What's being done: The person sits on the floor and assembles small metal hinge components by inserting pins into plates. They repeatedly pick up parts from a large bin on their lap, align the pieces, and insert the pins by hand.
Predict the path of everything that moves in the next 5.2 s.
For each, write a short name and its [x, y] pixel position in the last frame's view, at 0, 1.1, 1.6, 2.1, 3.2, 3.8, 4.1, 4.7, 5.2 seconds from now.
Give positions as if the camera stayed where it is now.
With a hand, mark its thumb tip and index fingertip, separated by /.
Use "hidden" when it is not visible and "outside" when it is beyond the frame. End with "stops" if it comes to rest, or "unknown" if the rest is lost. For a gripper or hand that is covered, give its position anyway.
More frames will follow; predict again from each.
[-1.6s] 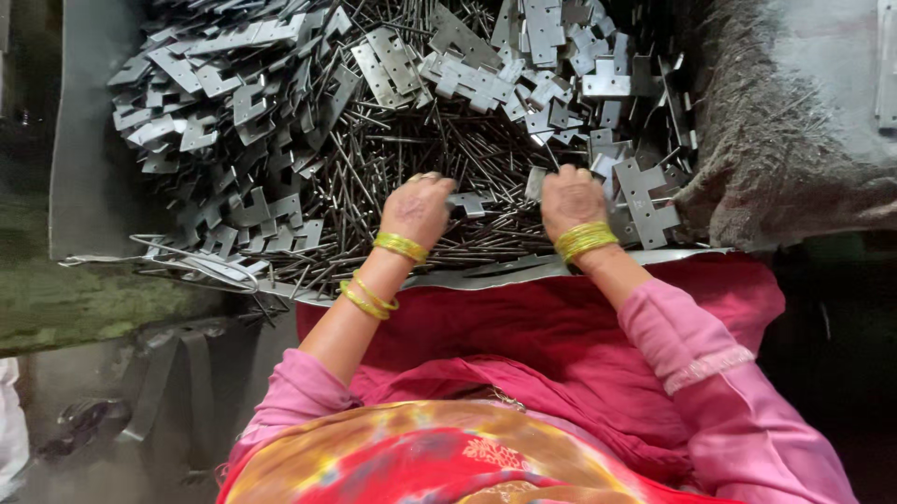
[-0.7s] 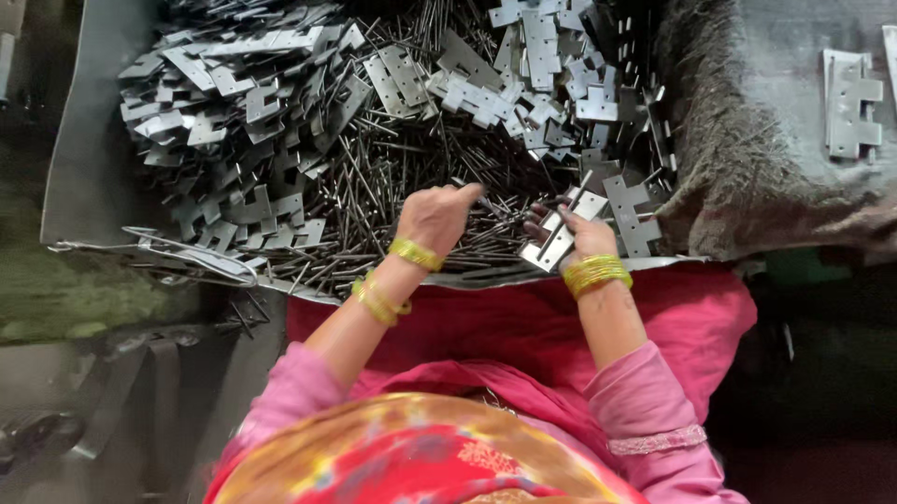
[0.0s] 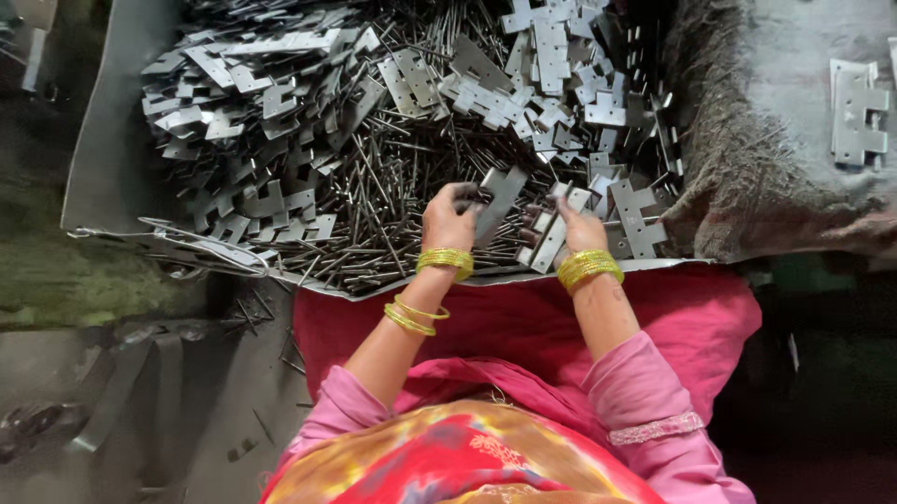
notched steel hinge plate: [555, 228] [688, 138] [822, 73] [822, 73] hidden hidden hidden hidden hidden
notched steel hinge plate: [496, 203] [698, 134] [846, 63] [846, 63] hidden hidden hidden hidden hidden
notched steel hinge plate: hidden hidden [537, 183] [502, 219] [587, 251] [560, 230] [556, 255] outside hidden
notched steel hinge plate: hidden hidden hidden hidden [479, 221] [547, 231] [551, 257] [787, 4] hidden
left hand: [484, 209]/[483, 195] [255, 218]/[249, 223] [503, 186]/[502, 168] [407, 198]/[407, 188] [480, 201]/[473, 188] [535, 249]/[532, 237] [525, 257]/[518, 228] [487, 268]/[484, 253] [513, 269]/[508, 271]
right hand: [564, 197]/[552, 195] [683, 169]/[705, 166] [591, 168]/[570, 166] [522, 217]/[522, 218] [586, 224]/[581, 217] [565, 210]/[570, 191] [588, 255]/[584, 236] [698, 62]/[743, 32] [543, 272]/[548, 281]

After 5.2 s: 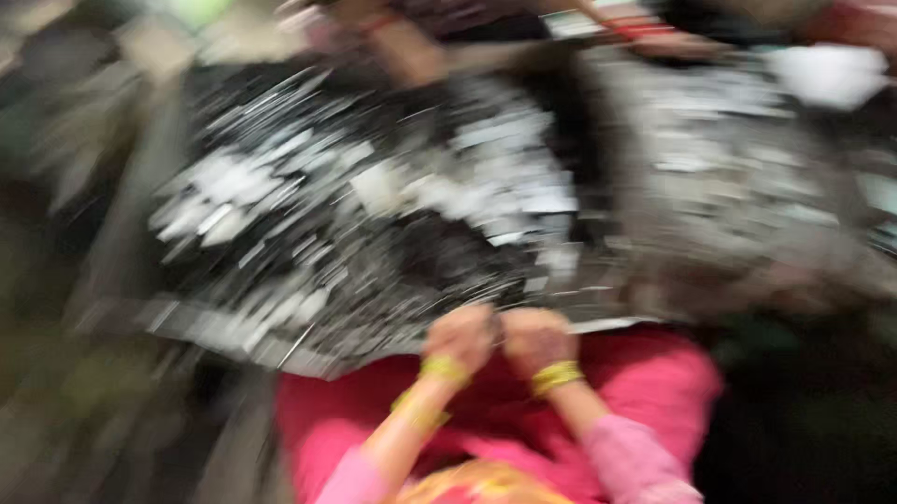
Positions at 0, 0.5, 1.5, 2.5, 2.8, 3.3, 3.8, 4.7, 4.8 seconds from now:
notched steel hinge plate: hidden hidden hidden hidden hidden [458, 298] [475, 291] [569, 301] [530, 312]
notched steel hinge plate: hidden hidden hidden hidden hidden hidden hidden [525, 268] [474, 269]
thin steel hinge pin: hidden hidden hidden hidden hidden hidden hidden [552, 326] [524, 316]
left hand: [484, 321]/[480, 324] [322, 251]/[318, 247] [357, 244]/[360, 251] [307, 290]/[308, 270] [250, 326]/[255, 300] [456, 304]/[452, 293] [383, 308]/[385, 299] [511, 289]/[508, 275] [464, 272]/[462, 260]
right hand: [511, 323]/[516, 331] [431, 332]/[448, 315] [423, 342]/[437, 338] [441, 333]/[452, 333] [422, 336]/[436, 338] [478, 286]/[462, 276] [493, 285]/[487, 287] [565, 291]/[564, 283] [528, 298]/[520, 294]

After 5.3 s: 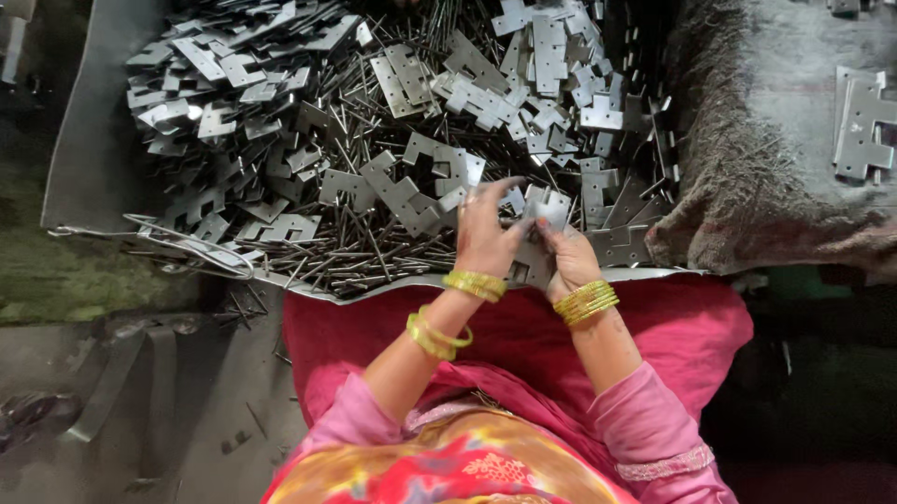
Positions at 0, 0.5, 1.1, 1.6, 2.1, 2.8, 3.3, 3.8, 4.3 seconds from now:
notched steel hinge plate: [540, 235] [525, 252] [821, 86] [794, 118] [794, 118] [794, 118] [794, 118] [794, 118] hidden
notched steel hinge plate: [530, 231] [522, 258] [823, 83] [805, 103] stops
notched steel hinge plate: hidden hidden [521, 189] [628, 133] [539, 192] [722, 205] [585, 232] [574, 220] [522, 263]
notched steel hinge plate: hidden hidden hidden hidden hidden hidden [496, 208] [566, 219] [521, 269]
left hand: [526, 221]/[513, 194] [487, 245]/[491, 230] [495, 202]/[490, 194] [464, 215]/[465, 198] [503, 191]/[510, 181] [588, 179]/[593, 176] [500, 182]/[500, 172] [564, 204]/[555, 178] [487, 258]/[491, 249]
right hand: [552, 212]/[534, 208] [538, 261]/[540, 236] [785, 118]/[833, 117] [623, 123]/[624, 105] [556, 196]/[557, 199] [724, 178]/[712, 178] [577, 213]/[573, 207] [579, 202]/[567, 197] [531, 272]/[535, 244]

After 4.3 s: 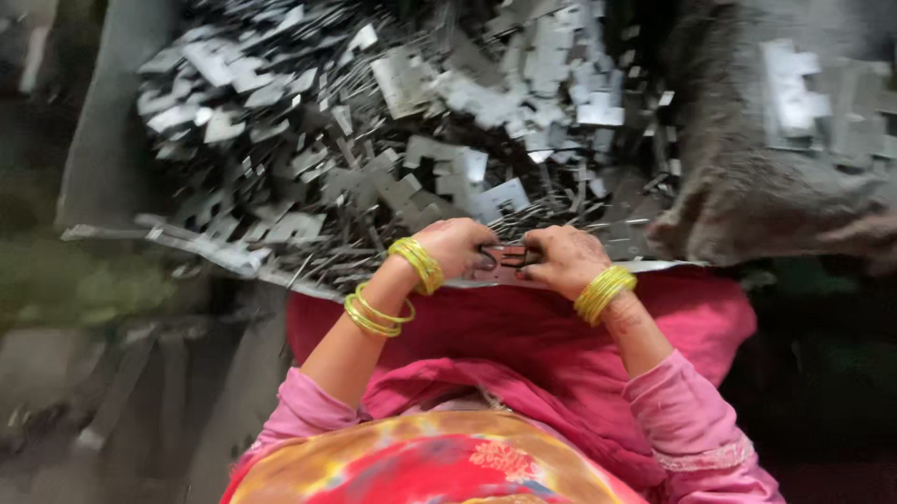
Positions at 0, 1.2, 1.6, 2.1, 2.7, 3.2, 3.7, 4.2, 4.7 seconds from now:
notched steel hinge plate: [513, 256] [779, 108] [779, 108] [779, 108] hidden hidden hidden hidden hidden
notched steel hinge plate: [510, 262] [793, 95] [793, 95] [793, 95] hidden hidden hidden hidden hidden
notched steel hinge plate: hidden [612, 132] [591, 144] [778, 186] [582, 218] [564, 224] [552, 234] [528, 214] [612, 163]
notched steel hinge plate: hidden hidden hidden hidden [504, 210] [500, 209] [507, 208] [491, 213] [607, 166]
thin steel hinge pin: hidden hidden hidden [748, 183] [573, 225] [555, 231] [542, 236] [509, 212] hidden
left hand: [480, 253]/[484, 244] [445, 179]/[453, 164] [477, 187]/[482, 176] [594, 185]/[600, 170] [475, 211]/[466, 191] [479, 220]/[475, 217] [497, 207]/[488, 200] [514, 235]/[500, 221] [415, 163]/[413, 166]
right hand: [523, 266]/[527, 237] [572, 146]/[569, 139] [561, 174]/[574, 171] [790, 159]/[782, 156] [582, 203]/[580, 191] [563, 208]/[554, 200] [574, 196]/[550, 202] [520, 204]/[515, 195] [619, 192]/[630, 175]

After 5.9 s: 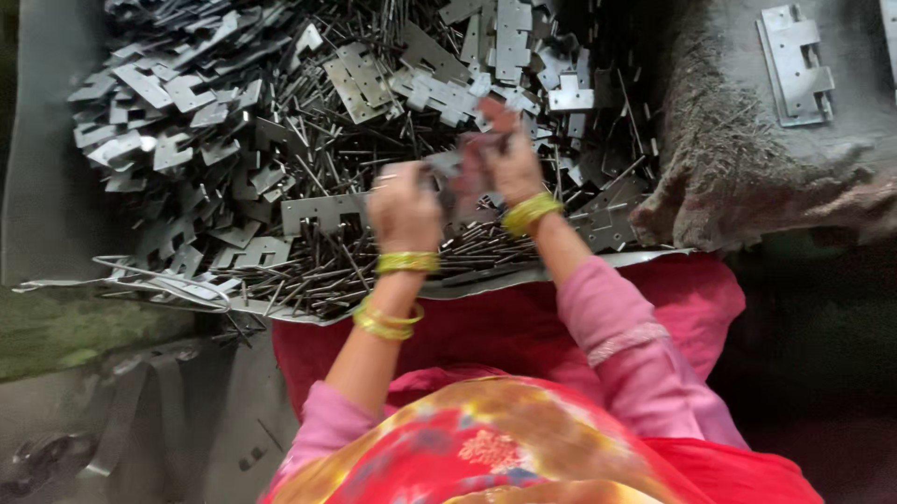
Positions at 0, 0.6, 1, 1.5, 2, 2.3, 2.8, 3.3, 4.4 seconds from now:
notched steel hinge plate: [479, 157] [789, 137] [669, 172] [704, 191] [696, 202] [627, 207] [587, 210] [580, 221] [797, 77]
notched steel hinge plate: hidden hidden hidden hidden [514, 181] [514, 181] [560, 165] [551, 214] [803, 68]
thin steel hinge pin: hidden hidden hidden hidden [668, 200] [606, 208] [570, 210] hidden hidden
left hand: [425, 176]/[425, 169] [554, 180]/[541, 172] [544, 240]/[540, 237] [553, 214]/[545, 200] [576, 226]/[564, 217] [496, 224]/[505, 218] [558, 163]/[546, 146] [551, 207]/[535, 184] [495, 127]/[485, 121]
right hand: [481, 142]/[485, 124] [853, 122]/[776, 94] [653, 146]/[631, 154] [714, 152]/[681, 159] [687, 177]/[684, 166] [619, 188]/[616, 174] [607, 182]/[571, 182] [569, 204]/[562, 190] [581, 160]/[600, 130]

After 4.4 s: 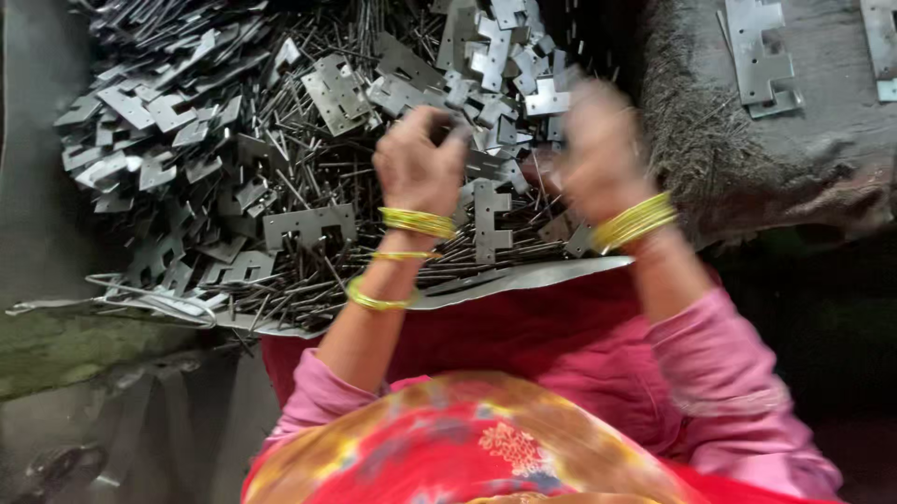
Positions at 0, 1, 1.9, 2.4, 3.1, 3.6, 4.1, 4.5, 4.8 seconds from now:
notched steel hinge plate: [554, 161] [532, 197] [424, 228] [760, 16] [784, 25] hidden hidden hidden hidden
notched steel hinge plate: [491, 220] [451, 218] [435, 221] [765, 19] [800, 21] hidden hidden hidden hidden
notched steel hinge plate: hidden hidden hidden [488, 189] [471, 187] [510, 198] [712, 61] [618, 187] [540, 214]
notched steel hinge plate: hidden hidden hidden hidden hidden [449, 198] [449, 198] [472, 202] [429, 211]
thin steel hinge pin: hidden hidden hidden hidden hidden hidden [645, 80] [607, 192] [529, 214]
left hand: [463, 130]/[453, 126] [436, 198]/[434, 188] [441, 197]/[450, 175] [458, 211]/[456, 198] [470, 231]/[467, 211] [421, 213]/[428, 209] [580, 203]/[572, 194] [473, 207]/[461, 200] [421, 208]/[419, 206]
right hand: [554, 158]/[571, 125] [552, 164]/[541, 161] [483, 185]/[487, 145] [753, 45]/[808, 38] [493, 166]/[471, 171] [527, 192]/[526, 192] [699, 36]/[687, 37] [623, 156]/[610, 156] [538, 189]/[530, 185]

